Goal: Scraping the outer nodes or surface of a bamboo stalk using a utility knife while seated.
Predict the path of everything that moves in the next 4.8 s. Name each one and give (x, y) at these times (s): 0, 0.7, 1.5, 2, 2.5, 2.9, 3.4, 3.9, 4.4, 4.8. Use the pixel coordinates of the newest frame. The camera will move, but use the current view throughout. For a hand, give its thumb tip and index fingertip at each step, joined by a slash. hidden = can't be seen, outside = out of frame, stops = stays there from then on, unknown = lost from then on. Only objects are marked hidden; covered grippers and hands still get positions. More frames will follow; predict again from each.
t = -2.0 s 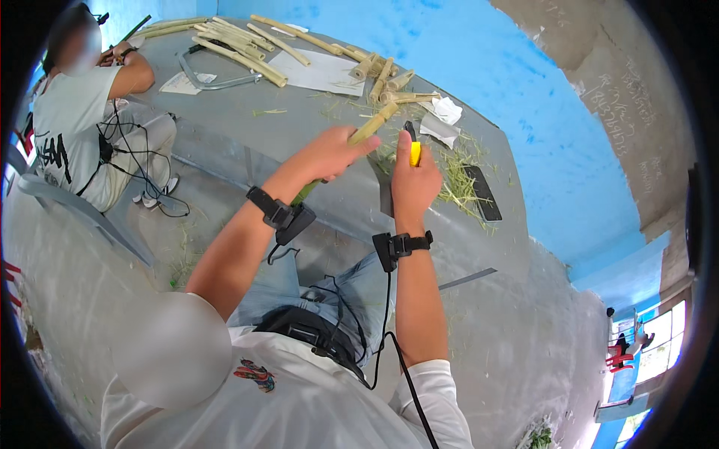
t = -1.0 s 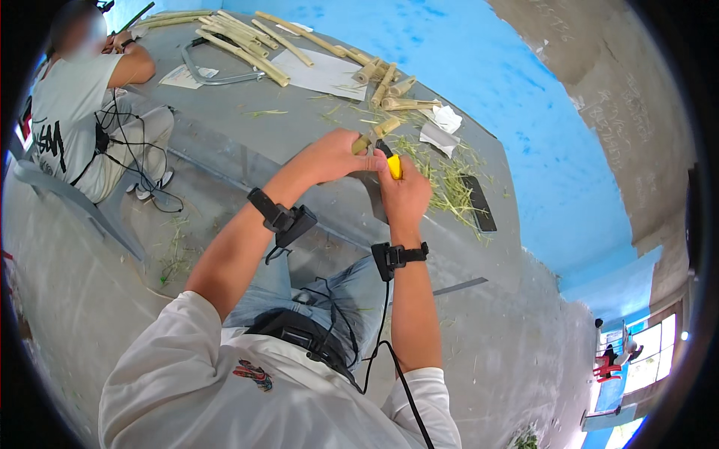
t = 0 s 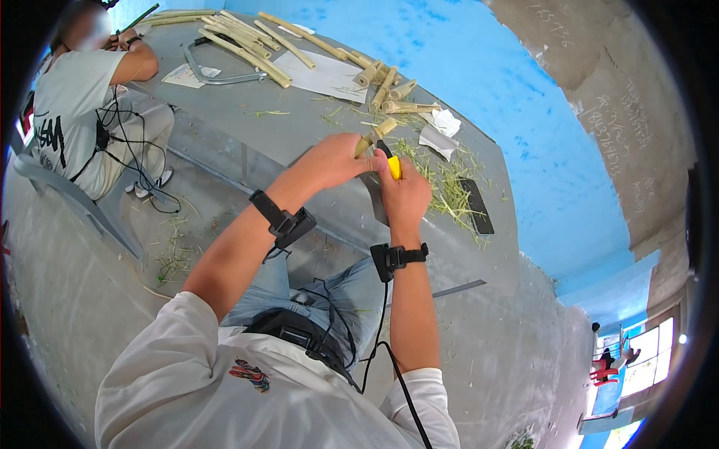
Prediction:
yellow and black utility knife: (392, 163) (393, 165) (410, 159) (400, 165) (391, 166) (401, 160) (390, 167) (407, 160) stops
left hand: (386, 166)/(350, 159) (389, 160)/(349, 165) (372, 144)/(353, 148) (369, 138)/(360, 155) (383, 171)/(369, 152) (384, 162)/(345, 161) (384, 165)/(352, 168) (384, 159)/(343, 164) (380, 160)/(347, 167) (374, 141)/(366, 151)
right hand: (375, 156)/(393, 176) (380, 156)/(395, 176) (398, 149)/(404, 171) (387, 155)/(397, 175) (371, 162)/(391, 178) (388, 150)/(401, 171) (371, 161)/(391, 177) (382, 152)/(399, 171) stops

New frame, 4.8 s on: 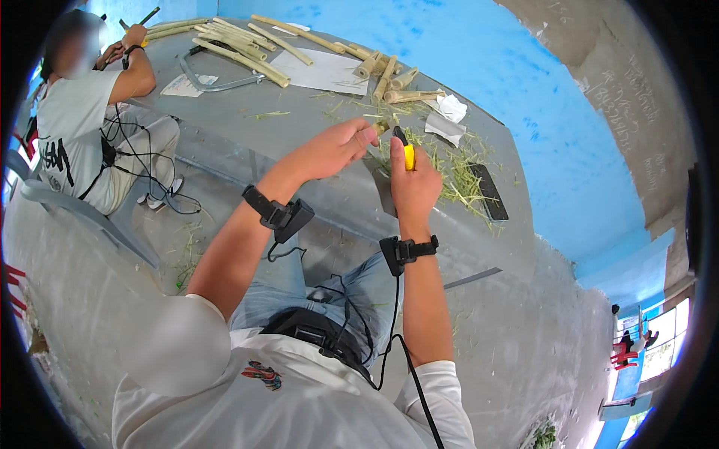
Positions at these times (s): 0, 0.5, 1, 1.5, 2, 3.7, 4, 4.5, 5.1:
green bamboo stalk with scraped end: (375, 129) (370, 134) (358, 129) (367, 127) (364, 137) (361, 136) (362, 135) (358, 135) (345, 146)
yellow and black utility knife: (408, 153) (393, 156) (410, 148) (400, 154) (396, 156) (392, 157) (387, 158) (403, 151) (390, 156)
left hand: (376, 132)/(369, 144) (388, 158)/(366, 143) (381, 156)/(341, 155) (386, 149)/(349, 144) (390, 151)/(355, 149) (384, 150)/(359, 155) (382, 153)/(354, 153) (377, 146)/(353, 154) (355, 123)/(356, 139)
right hand: (391, 143)/(405, 163) (370, 153)/(395, 167) (384, 144)/(405, 162) (381, 145)/(401, 164) (377, 150)/(397, 166) (379, 151)/(399, 168) (371, 155)/(394, 168) (388, 142)/(402, 163) (375, 149)/(393, 167)

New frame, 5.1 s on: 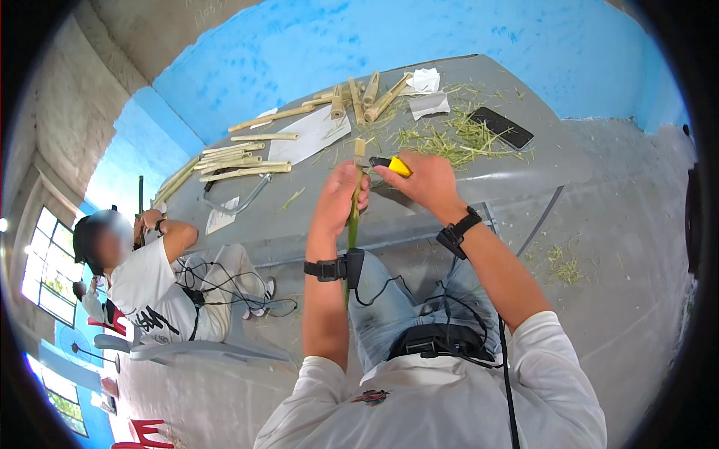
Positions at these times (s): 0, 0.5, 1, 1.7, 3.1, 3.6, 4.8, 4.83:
left hand: (349, 164)/(362, 173) (382, 175)/(369, 177) (379, 170)/(366, 185) (373, 177)/(368, 184) (380, 175)/(376, 184) (379, 172)/(373, 184) (388, 174)/(370, 178) (386, 174)/(370, 178)

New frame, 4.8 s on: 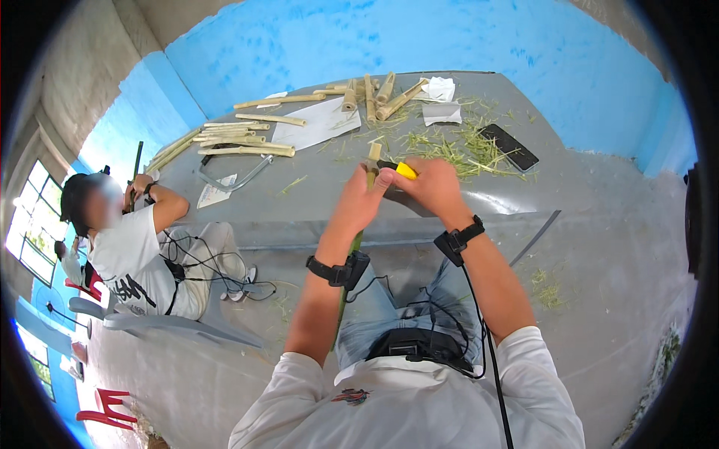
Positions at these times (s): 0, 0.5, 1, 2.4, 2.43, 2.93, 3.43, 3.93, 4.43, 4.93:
yellow and black utility knife: (402, 169) (403, 170) (404, 163) (413, 170) (412, 169) (413, 168) (418, 158) (420, 158) (418, 168) (415, 168)
left hand: (392, 174)/(374, 176) (390, 171)/(366, 172) (392, 171)/(366, 179) (376, 169)/(369, 177) (376, 169)/(370, 177) (394, 173)/(373, 180) (393, 169)/(372, 183) (403, 174)/(375, 187) (392, 172)/(375, 182) (399, 185)/(375, 187)
right hand: (386, 173)/(409, 176) (386, 176)/(409, 178) (387, 168)/(414, 172) (393, 175)/(421, 177) (393, 175)/(421, 177) (395, 176)/(420, 176) (401, 160)/(425, 166) (399, 161)/(425, 166) (397, 173)/(422, 175) (395, 175)/(422, 176)

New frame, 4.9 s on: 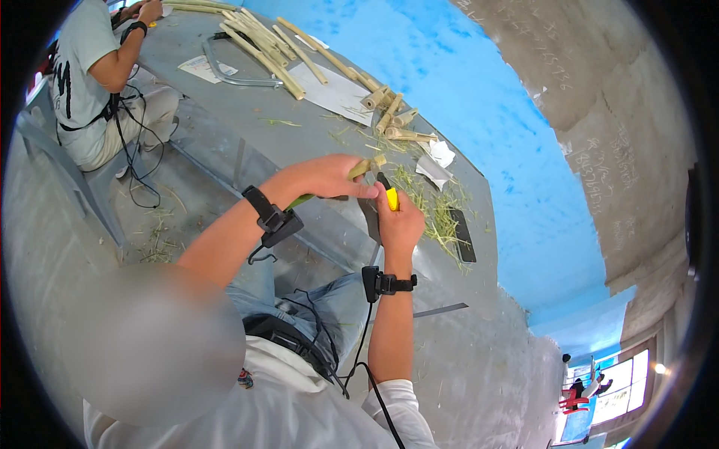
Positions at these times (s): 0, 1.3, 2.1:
green bamboo stalk with scraped end: (357, 171) (305, 201) (347, 209)
yellow and black utility knife: (391, 195) (427, 205) (446, 224)
left hand: (377, 199)/(349, 183) (394, 209)/(384, 190) (338, 218)/(346, 197)
right hand: (374, 188)/(389, 206) (412, 195)/(408, 196) (444, 209)/(435, 203)

